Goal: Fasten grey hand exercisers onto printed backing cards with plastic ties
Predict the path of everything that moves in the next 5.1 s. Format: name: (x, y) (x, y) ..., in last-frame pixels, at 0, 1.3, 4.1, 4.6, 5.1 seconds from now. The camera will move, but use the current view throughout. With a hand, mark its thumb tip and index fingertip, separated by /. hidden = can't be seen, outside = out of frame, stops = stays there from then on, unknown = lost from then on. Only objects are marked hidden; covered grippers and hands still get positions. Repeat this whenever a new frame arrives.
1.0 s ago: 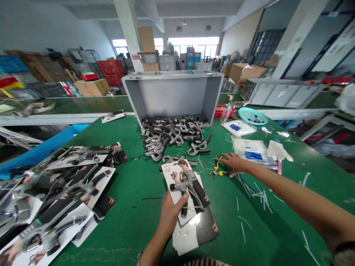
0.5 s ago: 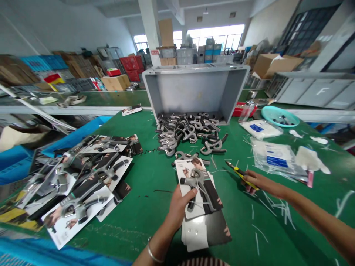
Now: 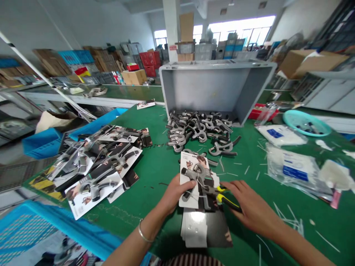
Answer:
yellow-handled cutting pliers: (223, 196) (215, 195) (266, 197) stops
right hand: (230, 204)/(221, 186) (213, 206)/(209, 204) (287, 188)/(281, 184) (313, 219)/(298, 206) (243, 167)/(238, 161)

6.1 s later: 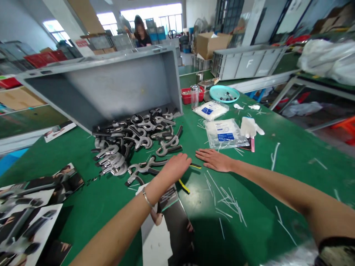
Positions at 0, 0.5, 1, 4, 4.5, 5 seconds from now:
yellow-handled cutting pliers: (184, 176) (180, 168) stops
bunch of white tie offcuts: (229, 202) (229, 202) (270, 262) hidden hidden hidden
clear bag of ties with blue label: (225, 134) (225, 134) (225, 134) (216, 136) (216, 136) (217, 134)
left hand: (187, 163)/(189, 165) (216, 176)/(215, 175) (234, 240)/(232, 227) (188, 212)/(191, 214) unknown
right hand: (204, 166)/(195, 157) (215, 169)/(207, 159) (231, 222)/(217, 207) (219, 146)/(216, 136) (216, 141)/(216, 141) (210, 144)/(213, 136)

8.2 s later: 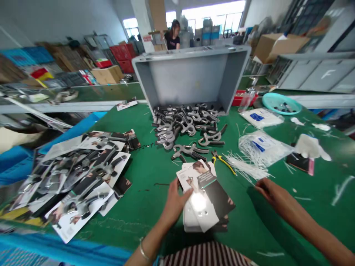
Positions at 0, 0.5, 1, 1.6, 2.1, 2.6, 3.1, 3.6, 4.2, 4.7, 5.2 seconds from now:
printed backing card: (202, 195) (194, 193) (180, 191) (191, 185) (189, 183) (183, 186) (168, 195) (176, 197) (177, 198) (178, 198) (175, 200)
white plastic tie: (254, 185) (229, 187) (193, 191) (200, 210) (195, 188) (199, 175) (184, 180) (178, 187) (176, 188) (175, 190) (182, 192)

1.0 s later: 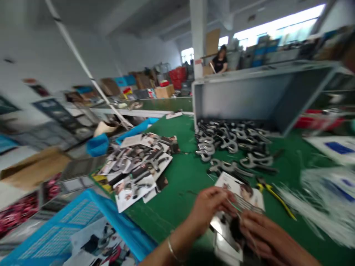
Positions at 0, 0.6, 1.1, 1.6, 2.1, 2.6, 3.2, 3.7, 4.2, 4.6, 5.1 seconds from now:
printed backing card: (234, 209) (240, 209) (231, 205) (226, 207) (209, 209) (214, 215) (215, 216) (215, 217) (214, 217) (218, 214) (229, 213)
white plastic tie: (240, 216) (245, 243) (239, 214) (246, 202) (225, 200) (218, 205) (216, 204) (214, 207) (220, 211) (226, 215) hidden
left hand: (230, 196)/(235, 199) (228, 198)/(232, 202) (228, 180)/(226, 182) (217, 200)/(215, 192) (197, 198)/(200, 196) (204, 216)/(204, 208) unknown
right hand: (245, 223)/(246, 234) (247, 237)/(249, 246) (242, 221)/(238, 228) (247, 200)/(246, 203) (223, 201)/(220, 200) (216, 206)/(213, 207) (218, 207)/(214, 208) (219, 210)/(212, 209) (214, 214)/(214, 217) (281, 217)/(275, 214) (338, 191)/(337, 186)

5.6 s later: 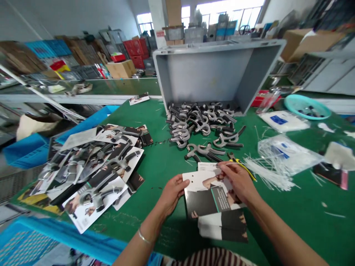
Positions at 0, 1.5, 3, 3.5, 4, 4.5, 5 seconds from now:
printed backing card: (212, 193) (212, 197) (211, 196) (211, 199) (213, 202) (208, 201) (203, 185)
white plastic tie: (227, 164) (204, 175) (200, 178) (198, 183) (205, 183) (201, 188) (207, 197)
left hand: (190, 179)/(191, 175) (194, 184)/(196, 180) (193, 189)/(194, 182) (195, 190)/(197, 183) (198, 190)/(195, 185) (193, 183)/(188, 176) (200, 196)/(197, 200)
right hand: (221, 165)/(219, 165) (199, 177)/(196, 179) (198, 177)/(194, 178) (200, 184)/(195, 183) (207, 183)/(201, 182) (201, 187)/(200, 190) (214, 157)/(216, 155)

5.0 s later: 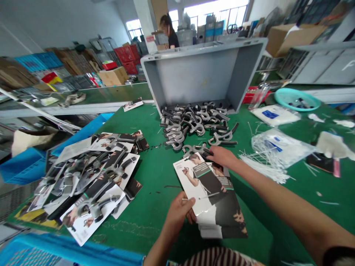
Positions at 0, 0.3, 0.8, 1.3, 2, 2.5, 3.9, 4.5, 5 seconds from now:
white plastic tie: (202, 197) (210, 204) (203, 202) (203, 202) (203, 202) (203, 202) (200, 207) (202, 202) (205, 203)
grey hand exerciser with black grips: (204, 151) (211, 140) (205, 178) (207, 184) (207, 184) (206, 185) (204, 183) stops
left hand: (196, 197)/(194, 201) (200, 206)/(196, 205) (194, 182)/(196, 175) (202, 176)/(206, 172) (205, 179)/(209, 177) (206, 181)/(210, 179) (195, 206)/(194, 200) (201, 204)/(203, 201) (202, 203)/(204, 202)
right hand: (209, 157)/(211, 155) (215, 145)/(218, 147) (217, 176)/(213, 187) (212, 192)/(211, 194) (209, 185)/(210, 189) (208, 182)/(208, 186) (208, 201)/(210, 205) (207, 200)/(208, 203) (210, 201)/(215, 204)

